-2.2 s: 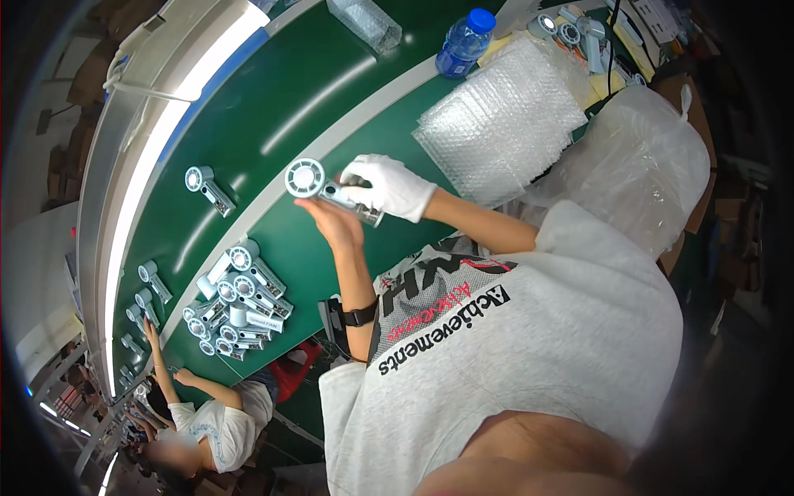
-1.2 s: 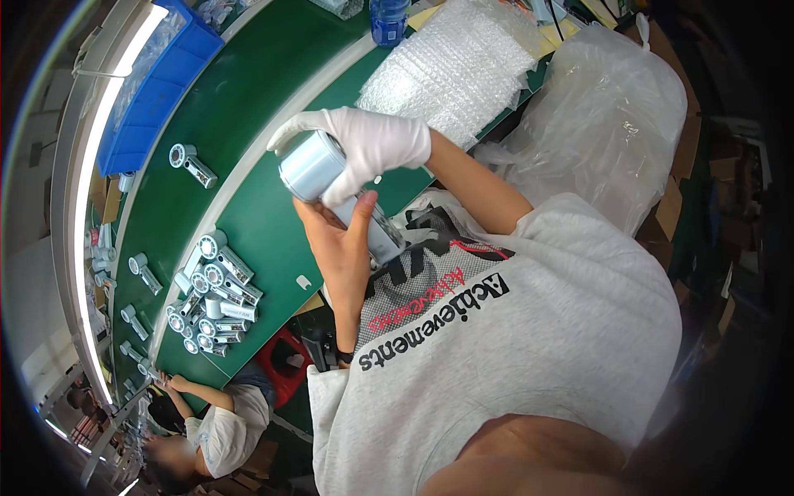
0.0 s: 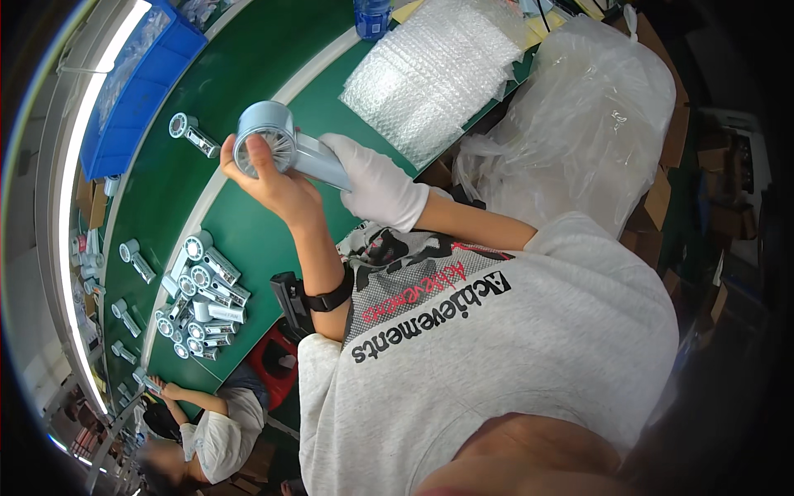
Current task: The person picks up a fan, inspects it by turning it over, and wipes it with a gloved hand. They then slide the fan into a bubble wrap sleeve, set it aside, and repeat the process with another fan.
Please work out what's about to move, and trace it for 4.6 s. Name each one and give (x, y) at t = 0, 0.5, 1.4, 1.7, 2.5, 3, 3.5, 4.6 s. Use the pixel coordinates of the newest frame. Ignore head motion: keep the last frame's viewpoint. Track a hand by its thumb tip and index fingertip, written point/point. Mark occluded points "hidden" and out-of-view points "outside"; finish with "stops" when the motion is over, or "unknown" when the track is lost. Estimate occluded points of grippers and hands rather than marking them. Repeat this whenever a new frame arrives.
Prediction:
light blue handheld fan: (290, 148) (345, 112) (374, 164) (365, 158) (318, 168) (238, 115) (226, 74) (226, 74)
light blue handheld fan: (192, 133) (192, 133) (192, 133) (192, 133) (192, 133) (192, 133) (249, 30) (279, 206)
bubble wrap sleeve: hidden hidden (306, 171) (293, 170) (275, 170) (222, 110) (236, 71) (236, 71)
left hand: (228, 163)/(236, 127) (409, 158)/(409, 144) (347, 181)/(344, 178) (331, 174)/(328, 173) (316, 203)/(311, 203) (317, 162)/(310, 155) (324, 220)/(312, 210) (303, 223)/(291, 188)
right hand: (338, 192)/(321, 149) (354, 91)/(330, 111) (380, 188)/(356, 171) (377, 187)/(353, 165) (330, 192)/(327, 192) (238, 123)/(232, 110) (271, 50)/(276, 32) (259, 226)/(219, 163)

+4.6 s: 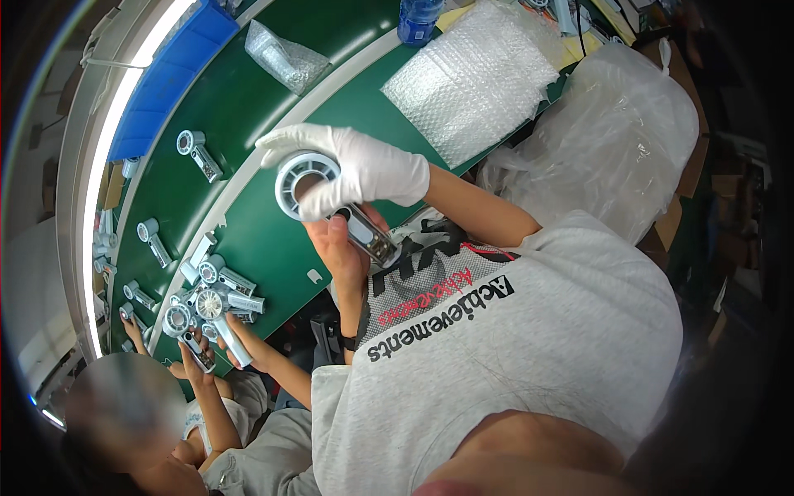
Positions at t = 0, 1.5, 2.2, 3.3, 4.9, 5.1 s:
light blue handheld fan: (335, 208) (338, 176) (421, 162) (343, 206) (327, 195) (332, 205)
light blue handheld fan: (198, 155) (198, 155) (225, 115) (258, 246) stops
left hand: (340, 218)/(330, 183) (258, 198)/(251, 200) (241, 129)/(208, 116) (365, 201)/(291, 181) (282, 178)/(318, 149) (268, 187)/(299, 147)
right hand: (301, 217)/(268, 154) (337, 223)/(301, 116) (373, 221)/(393, 67) (316, 170)/(291, 160) (380, 264)/(345, 253) (372, 254)/(342, 188)

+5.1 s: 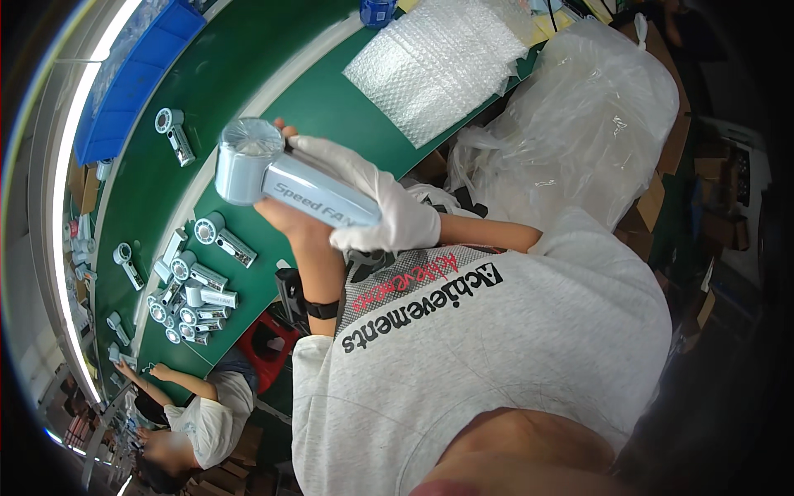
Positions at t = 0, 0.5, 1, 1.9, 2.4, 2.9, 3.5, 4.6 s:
light blue handheld fan: (290, 180) (314, 141) (341, 82) (343, 141) (333, 149) (275, 40) outside hidden
light blue handheld fan: (175, 135) (175, 135) (175, 135) (175, 135) (175, 135) (175, 135) (240, 116) (442, 231)
bubble wrap sleeve: hidden hidden (401, 81) (286, 144) (276, 156) (262, 27) outside hidden
left hand: (230, 170)/(262, 128) (253, 136)/(319, 83) (395, 135)/(398, 119) (313, 148)/(314, 146) (311, 147)/(312, 150) (313, 127)/(309, 125) (238, 158)/(251, 139) (316, 185)/(294, 147)
right hand: (335, 234)/(302, 164) (324, 185)/(312, 185) (348, 92)/(320, 108) (366, 169)/(357, 137) (356, 168)/(355, 150) (278, 43)/(276, 45) (266, 131)/(265, 117) (307, 101)/(273, 86)

